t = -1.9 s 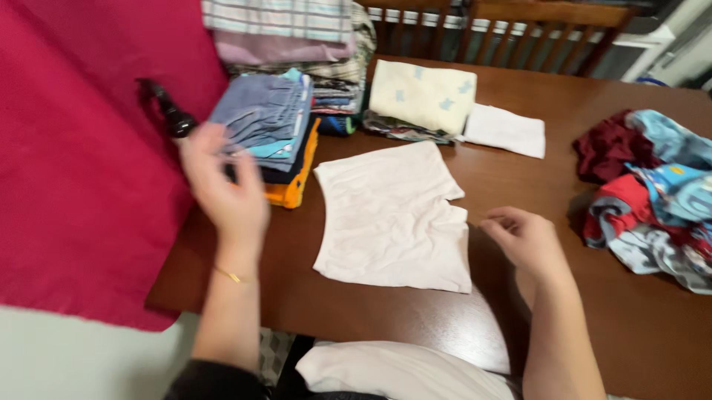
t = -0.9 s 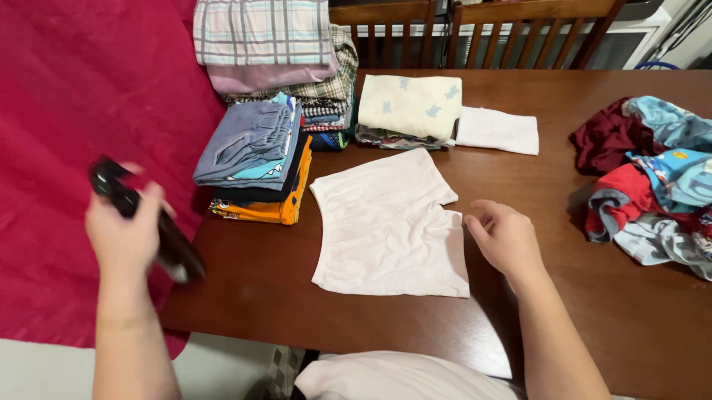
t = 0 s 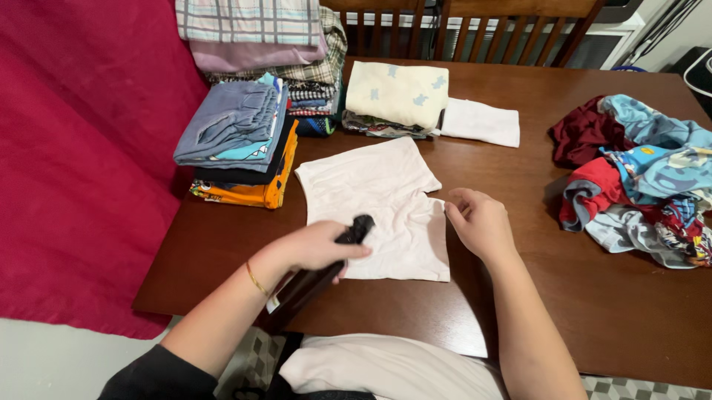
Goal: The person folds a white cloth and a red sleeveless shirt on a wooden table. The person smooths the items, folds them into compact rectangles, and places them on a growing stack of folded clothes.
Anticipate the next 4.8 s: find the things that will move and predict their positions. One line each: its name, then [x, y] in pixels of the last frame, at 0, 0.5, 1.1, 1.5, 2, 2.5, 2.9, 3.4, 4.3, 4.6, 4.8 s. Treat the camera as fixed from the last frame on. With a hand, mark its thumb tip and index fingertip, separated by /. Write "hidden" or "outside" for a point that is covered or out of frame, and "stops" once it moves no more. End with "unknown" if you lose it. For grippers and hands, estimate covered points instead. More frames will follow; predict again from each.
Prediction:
dark brown spray bottle: [315, 278] [286, 309] [166, 223] [166, 199] stops
white shorts with cartoon print: [374, 209] [374, 209] [374, 209] [374, 209] [374, 209] [374, 209] [374, 209] [365, 232] [373, 237] [374, 241] [373, 244]
left hand: [371, 253]/[352, 262] [351, 286]/[327, 295] [153, 177]/[142, 167] [152, 160]/[127, 152] [247, 216]/[226, 202] [352, 286]/[336, 240] [327, 282]/[311, 253] [306, 276]/[298, 277] [316, 299]/[327, 249] [307, 308]/[321, 244] [304, 308]/[319, 246]
right hand: [447, 205]/[454, 193] [444, 206]/[451, 194] [431, 207]/[435, 196] [432, 208]/[437, 198] [382, 233]/[382, 200] [379, 280]/[382, 232] [440, 265]/[449, 250] [450, 286]/[461, 288] [451, 302]/[437, 246] [456, 309]/[438, 245] [454, 312]/[438, 243]

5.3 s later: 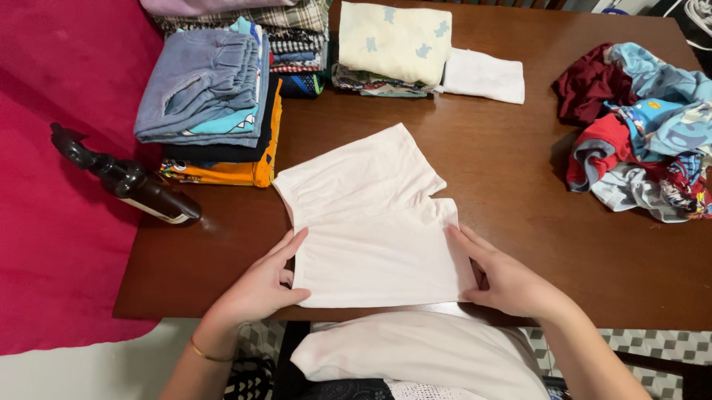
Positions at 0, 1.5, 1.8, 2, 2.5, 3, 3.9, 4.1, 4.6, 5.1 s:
white shorts with cartoon print: [372, 220] [365, 229] [362, 229] [363, 228] [373, 230] [377, 208] [354, 253] [355, 251] [350, 257] [363, 250]
left hand: [305, 295]/[310, 228] [295, 221]/[279, 172] [291, 207]/[269, 179] [292, 192]/[269, 184] [295, 175]/[291, 149] [297, 137]/[301, 132] [298, 257]/[301, 251] [298, 260]/[300, 254] [279, 245]/[284, 234] [312, 243]/[293, 239]
right hand: [466, 297]/[449, 228] [423, 173]/[405, 137] [419, 163]/[415, 131] [427, 145]/[427, 124] [404, 124]/[400, 109] [430, 93]/[432, 90] [474, 258]/[470, 249] [471, 266]/[463, 256] [455, 285]/[449, 275] [360, 270]/[335, 240]

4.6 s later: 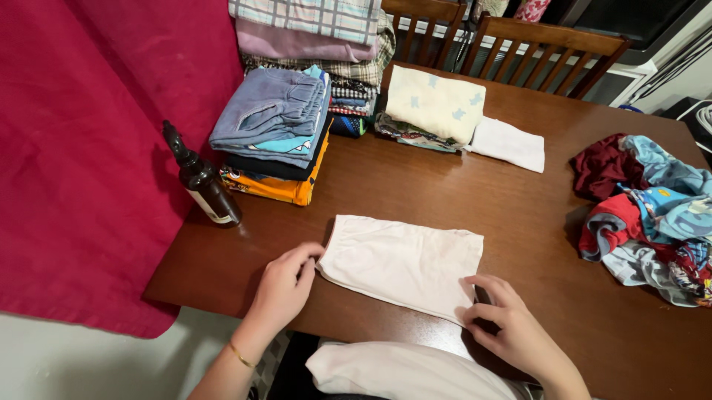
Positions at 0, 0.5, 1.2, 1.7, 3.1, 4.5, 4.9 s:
white shorts with cartoon print: [403, 264] [408, 257] [453, 247] [422, 207] [416, 233] [431, 212] [425, 186]
left hand: [313, 260]/[320, 252] [340, 265]/[322, 260] [397, 220]/[405, 193] [433, 175]/[432, 156] [413, 193]/[408, 174] [377, 174]/[380, 156] [371, 203]/[375, 203]
right hand: [469, 329]/[465, 318] [385, 295]/[368, 263] [454, 210]/[450, 197] [501, 194]/[505, 171] [489, 219]/[480, 196] [526, 174]/[439, 157] [531, 166]/[442, 137]

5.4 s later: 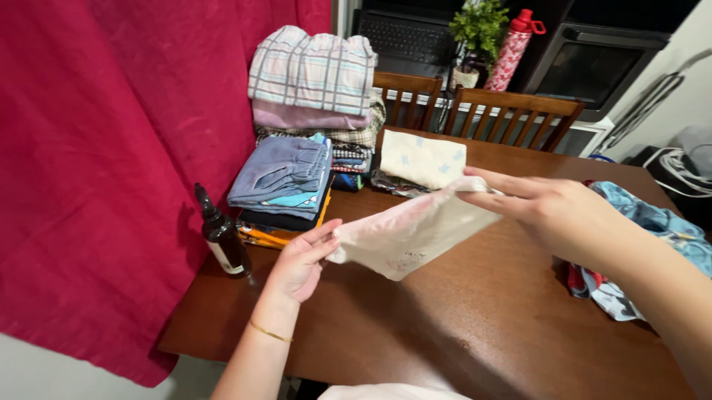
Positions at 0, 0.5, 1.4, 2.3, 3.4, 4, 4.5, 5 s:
white shorts with cartoon print: [412, 231] [404, 248] [421, 263] [419, 254] [422, 268] [434, 247] [425, 249] [420, 280]
left hand: [335, 242]/[340, 223] [332, 261]/[341, 220] [358, 287]/[365, 280] [363, 284]/[369, 286] [332, 236]/[337, 224] [370, 203]/[368, 197] [372, 269]/[377, 263] [367, 268]/[367, 260]
right hand: [533, 219]/[457, 188] [522, 238]/[480, 211] [510, 245]/[448, 214] [505, 239]/[441, 205] [532, 293]/[516, 239] [523, 246]/[520, 224] [493, 272]/[489, 262] [502, 302]/[492, 290]

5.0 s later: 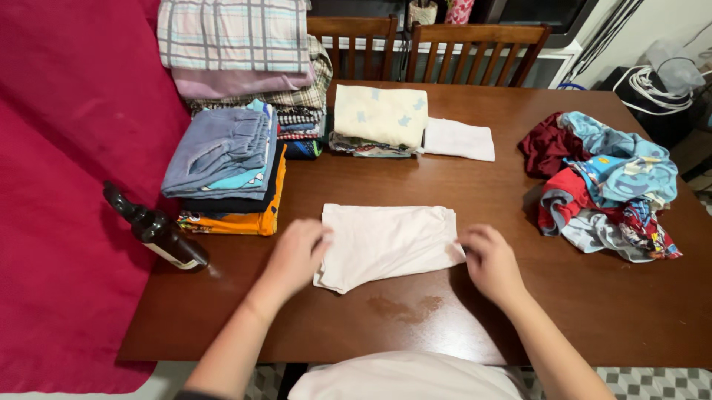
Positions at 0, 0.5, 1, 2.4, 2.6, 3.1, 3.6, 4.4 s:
left hand: [329, 241]/[328, 232] [329, 220]/[325, 217] [334, 210]/[339, 207] [329, 261]/[334, 207] [337, 262]/[335, 208] [341, 258]/[332, 202] [437, 262]/[449, 235] [327, 253]/[322, 233]
right hand: [471, 252]/[461, 241] [445, 219]/[452, 213] [455, 221]/[448, 214] [458, 267]/[448, 220] [454, 255]/[449, 223] [455, 269]/[455, 225] stops

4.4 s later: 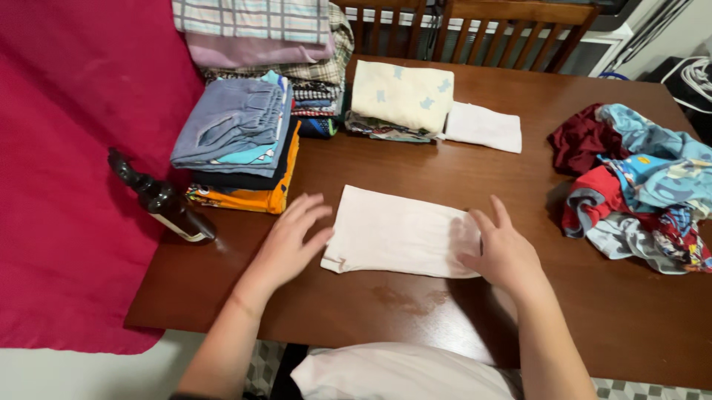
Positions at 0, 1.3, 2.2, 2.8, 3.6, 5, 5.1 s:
white shorts with cartoon print: [403, 233] [400, 238] [398, 238] [396, 239] [384, 248] [413, 254] [414, 255]
left hand: [330, 233]/[327, 212] [332, 243]/[333, 237] [334, 253]/[330, 233] [332, 254]/[327, 239] [317, 286]/[338, 263] [381, 275]/[392, 226] [382, 277]/[395, 225]
right hand: [465, 261]/[473, 211] [368, 254]/[370, 240] [405, 276]/[400, 262] [400, 280]/[397, 271] [349, 305]/[341, 292] [442, 282]/[436, 237] [441, 283]/[434, 234]

